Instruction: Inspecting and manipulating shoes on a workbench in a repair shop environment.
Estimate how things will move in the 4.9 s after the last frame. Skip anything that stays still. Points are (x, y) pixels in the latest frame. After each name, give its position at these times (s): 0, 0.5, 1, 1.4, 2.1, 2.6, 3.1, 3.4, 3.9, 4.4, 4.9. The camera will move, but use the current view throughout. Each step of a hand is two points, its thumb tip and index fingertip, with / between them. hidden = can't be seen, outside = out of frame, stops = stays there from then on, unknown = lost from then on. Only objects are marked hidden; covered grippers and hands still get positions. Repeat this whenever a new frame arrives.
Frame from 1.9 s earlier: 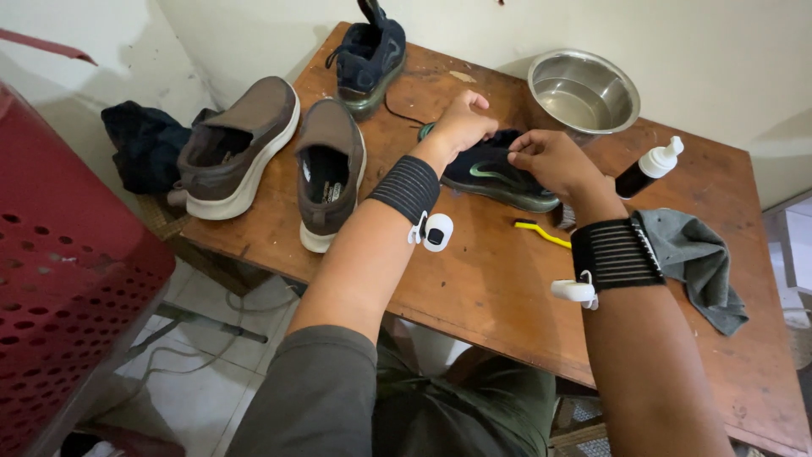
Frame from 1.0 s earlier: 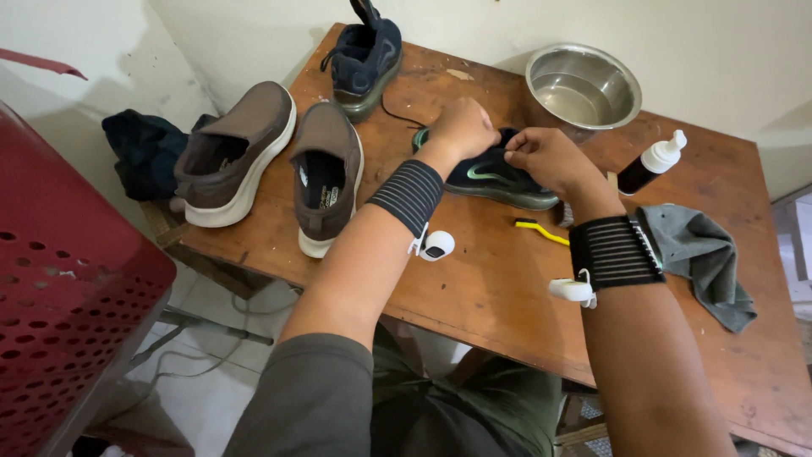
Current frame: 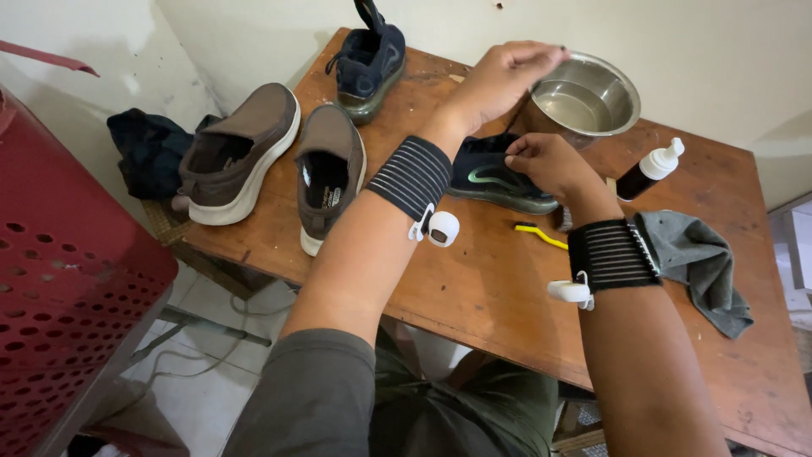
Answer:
dark sneaker with green swoosh: (492, 175) (492, 177) (490, 176) (492, 175) (492, 176) (485, 174) (483, 175) (482, 174) (480, 173) (510, 156) (510, 156)
black shoelace: (518, 112) (517, 145) (533, 142) (489, 131) (495, 124) (474, 97) (441, 87) (400, 95) (371, 131) (392, 130) (392, 130)
left hand: (558, 57)/(573, 54) (499, 139)/(495, 135) (483, 139)/(480, 143) (495, 119)/(488, 122) (493, 96)/(505, 108) (460, 52)/(469, 37) (400, 31)/(411, 23) (392, 61)/(392, 71) (433, 85)/(437, 97) (454, 93)/(456, 104) (463, 97)/(462, 113)
right hand: (508, 160)/(508, 162) (505, 160)/(505, 135) (512, 161)/(506, 128) (514, 163)/(514, 127) (512, 162)/(513, 130) (511, 159)/(513, 132) (511, 160)/(517, 134) (511, 159)/(514, 134) (506, 155)/(509, 132) (466, 253)/(467, 185) (464, 233)/(452, 188)

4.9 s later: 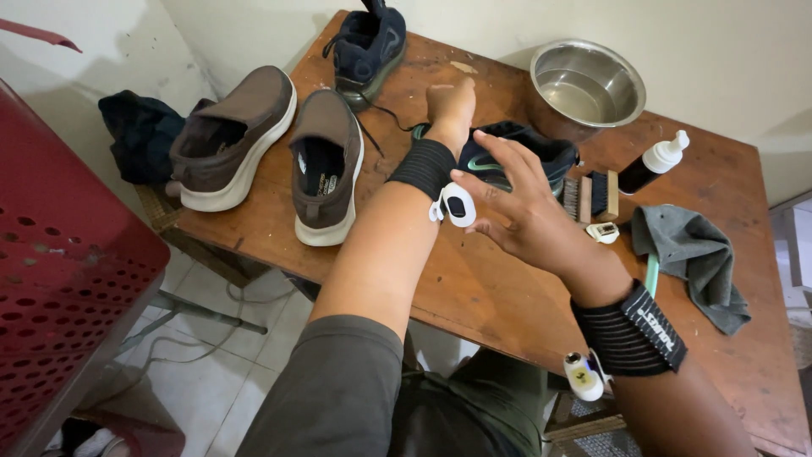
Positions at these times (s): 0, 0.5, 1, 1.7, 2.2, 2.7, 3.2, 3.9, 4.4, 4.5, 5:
dark sneaker with green swoosh: (518, 142) (518, 142) (518, 142) (489, 161) (488, 161) (487, 164) (489, 161) (486, 161) (481, 160) (480, 159) (490, 159)
left hand: (466, 84)/(466, 100) (469, 88)/(458, 92) (465, 88)/(466, 99) (476, 96)/(472, 104) (489, 130)/(487, 124) (499, 141)/(490, 138) (511, 135)/(501, 135) (504, 140)/(502, 139) (500, 134)/(501, 133) (499, 133)/(500, 130) (494, 128)/(495, 123)
right hand: (465, 223)/(454, 177) (481, 225)/(449, 180) (477, 229)/(446, 175) (524, 156)/(518, 141) (521, 159)/(512, 141) (519, 172)/(505, 156) (512, 144)/(504, 137) (509, 139)/(504, 129) (500, 140)/(494, 132) (497, 148)/(493, 136) (527, 131)/(541, 109)

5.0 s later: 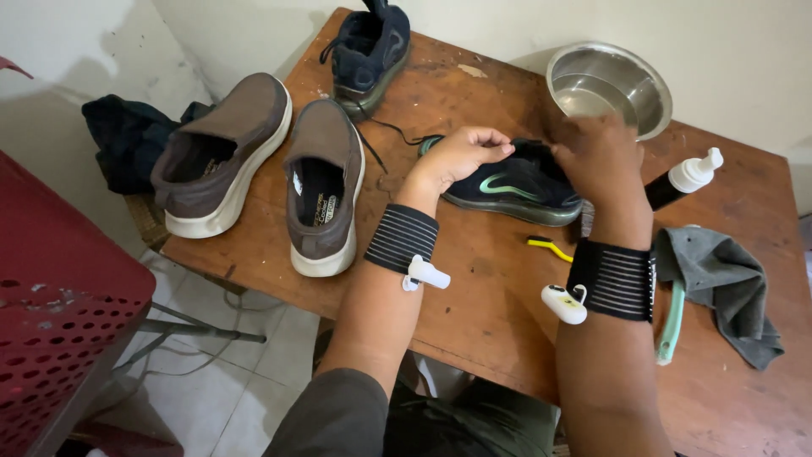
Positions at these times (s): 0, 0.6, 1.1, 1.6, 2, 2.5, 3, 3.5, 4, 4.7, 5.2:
dark sneaker with green swoosh: (507, 183) (533, 128) (537, 80) (528, 96) (556, 99) (616, 82) (625, 83) (605, 95) (592, 103) (597, 107) (601, 110)
black shoelace: (401, 132) (517, 113) (510, 105) (500, 124) (516, 122) (574, 97) (586, 101) (576, 107) (554, 123) (568, 117) (572, 96)
left hand: (514, 150)/(515, 143) (517, 125)/(516, 116) (505, 119)/(506, 110) (499, 118)/(492, 123) (508, 115)/(497, 123) (564, 92)/(549, 101) (581, 96)/(580, 84) (573, 108)/(576, 102) (574, 125)/(553, 112) (566, 106)/(554, 113) (568, 93)/(570, 87)
right hand: (549, 151)/(564, 126) (577, 133)/(580, 120) (605, 115)/(603, 94) (569, 148)/(572, 125) (586, 155)/(588, 108) (634, 139)/(658, 56) (649, 130)/(676, 54) (630, 140)/(638, 74) (618, 145)/(611, 85) (630, 146)/(622, 84) (635, 147)/(626, 86)

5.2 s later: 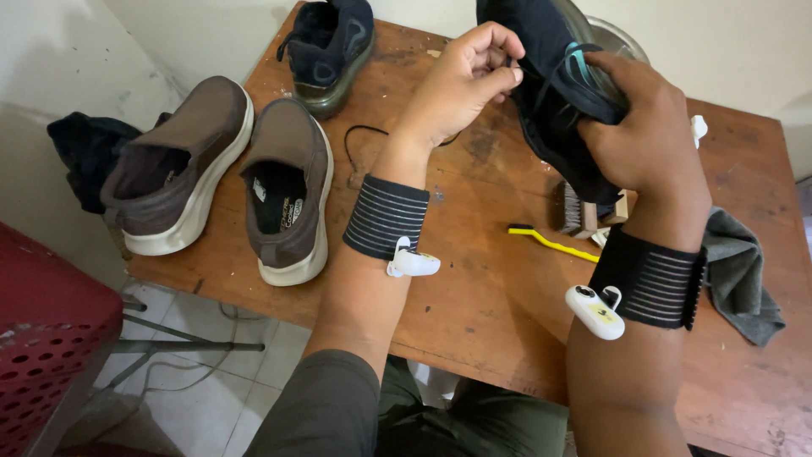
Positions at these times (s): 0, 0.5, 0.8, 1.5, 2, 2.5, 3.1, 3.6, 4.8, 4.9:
black shoelace: (523, 74) (516, 80) (522, 67) (501, 110) (498, 117) stops
left hand: (521, 71)/(521, 64) (515, 90)/(531, 52) (522, 66)/(520, 65) (518, 75)/(513, 76) (523, 74)/(522, 79) (528, 83)/(535, 82) (520, 93)/(532, 80) (527, 93)/(543, 80) (508, 78)/(501, 94) (523, 86)/(521, 92)
right hand: (597, 123)/(582, 58) (598, 124)/(579, 64) (600, 125)/(587, 62) (606, 130)/(589, 65) (607, 124)/(585, 68) (611, 125)/(589, 66) (618, 122)/(598, 66) (616, 123)/(596, 65) (608, 125)/(587, 70) (609, 127)/(591, 68)

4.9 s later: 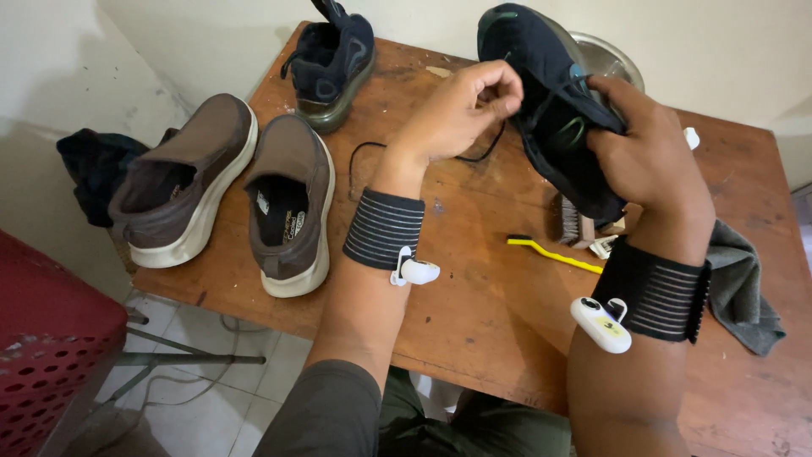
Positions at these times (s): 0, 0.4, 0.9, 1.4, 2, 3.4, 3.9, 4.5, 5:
dark sneaker with green swoosh: (554, 105) (553, 112) (554, 108) (554, 111) (553, 111) (554, 116) (553, 118) (548, 128) (558, 121)
black shoelace: (496, 137) (488, 157) (498, 141) (498, 139) (487, 149) (495, 145) (486, 157) (495, 87) (459, 59)
left hand: (520, 102)/(518, 108) (530, 137)/(536, 126) (523, 96)/(524, 105) (517, 103)/(529, 87) (537, 125)/(545, 97) (522, 94)/(526, 92) (538, 130)/(541, 116) (479, 42)/(489, 49) (411, 32)/(379, 5)
right hand: (604, 141)/(585, 84) (601, 144)/(578, 89) (604, 142)/(582, 88) (603, 144)/(584, 88) (597, 143)/(578, 91) (598, 142)/(572, 98) (599, 147)/(572, 96) (600, 153)/(572, 101) (609, 147)/(588, 97)

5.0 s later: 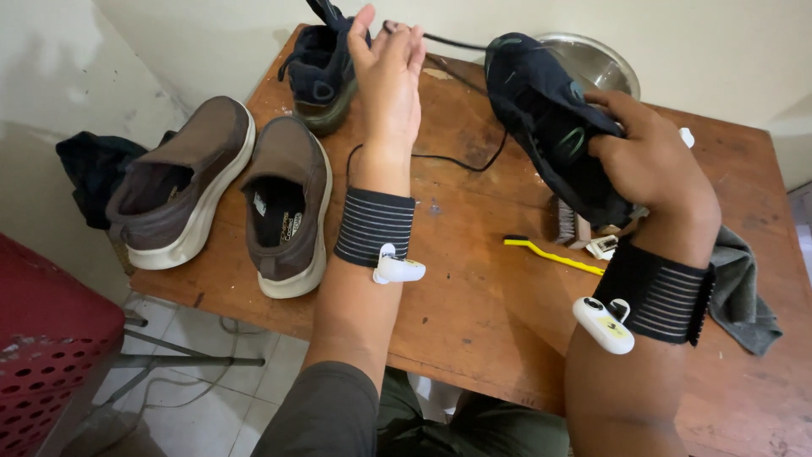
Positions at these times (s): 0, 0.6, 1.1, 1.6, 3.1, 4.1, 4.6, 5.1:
black shoelace: (454, 61) (493, 158) (494, 162) (495, 161) (487, 165) (460, 163) stops
left hand: (407, 35)/(375, 8) (527, 109)/(541, 112) (521, 135)/(524, 131) (527, 132)/(530, 129) (531, 143)/(521, 143) (648, 372)/(594, 276) (638, 353)/(601, 253) (647, 346)/(602, 267)
right hand: (603, 148)/(582, 98) (605, 144)/(588, 92) (602, 146)/(578, 99) (598, 144)/(575, 96) (587, 147)/(565, 109) (605, 150)/(577, 110) (604, 151)/(577, 111) (601, 149)/(577, 105)

